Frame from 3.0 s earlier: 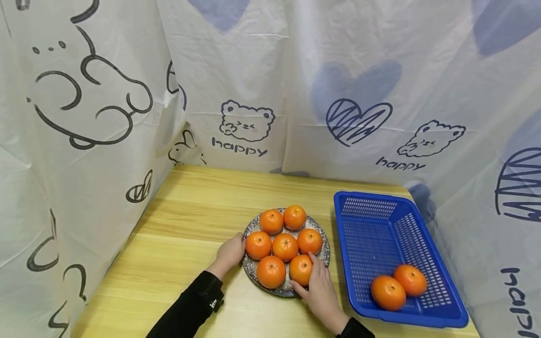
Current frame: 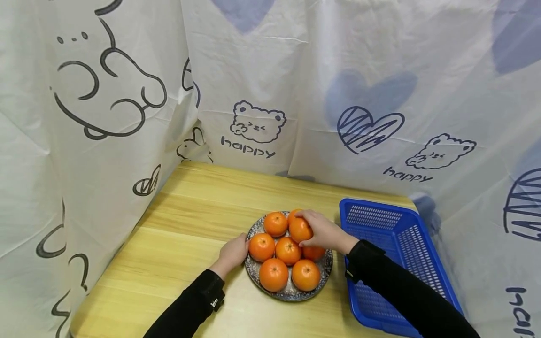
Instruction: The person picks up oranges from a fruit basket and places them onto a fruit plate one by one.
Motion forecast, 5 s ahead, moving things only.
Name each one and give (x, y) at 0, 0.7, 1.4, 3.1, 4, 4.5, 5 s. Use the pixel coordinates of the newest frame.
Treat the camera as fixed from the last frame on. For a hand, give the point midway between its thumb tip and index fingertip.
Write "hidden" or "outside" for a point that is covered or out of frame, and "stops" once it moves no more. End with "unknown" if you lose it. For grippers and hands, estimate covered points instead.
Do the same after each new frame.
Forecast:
orange: (415, 294) (415, 294) (415, 294) (401, 283) (327, 243) (291, 249) (277, 252)
right hand: (295, 230) (294, 228) (294, 227) (385, 274) (314, 241) (280, 249) (268, 252)

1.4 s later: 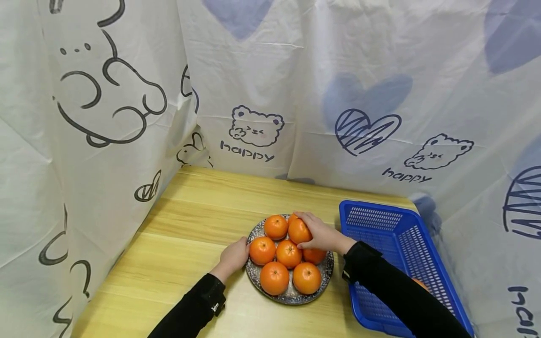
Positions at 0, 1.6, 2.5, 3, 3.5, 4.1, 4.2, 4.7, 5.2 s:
orange: (417, 291) (399, 283) (322, 243) (288, 250) (276, 253) stops
right hand: (294, 229) (385, 275) (313, 242) (280, 252) (268, 255) stops

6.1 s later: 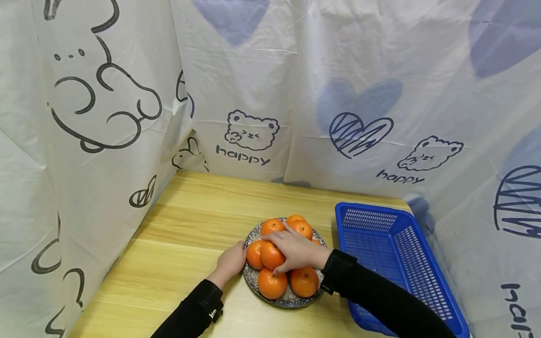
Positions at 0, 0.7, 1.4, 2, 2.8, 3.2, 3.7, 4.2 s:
right hand: (264, 257) (265, 255) (282, 225) (328, 226) (336, 241) (330, 244) (298, 246) (317, 242)

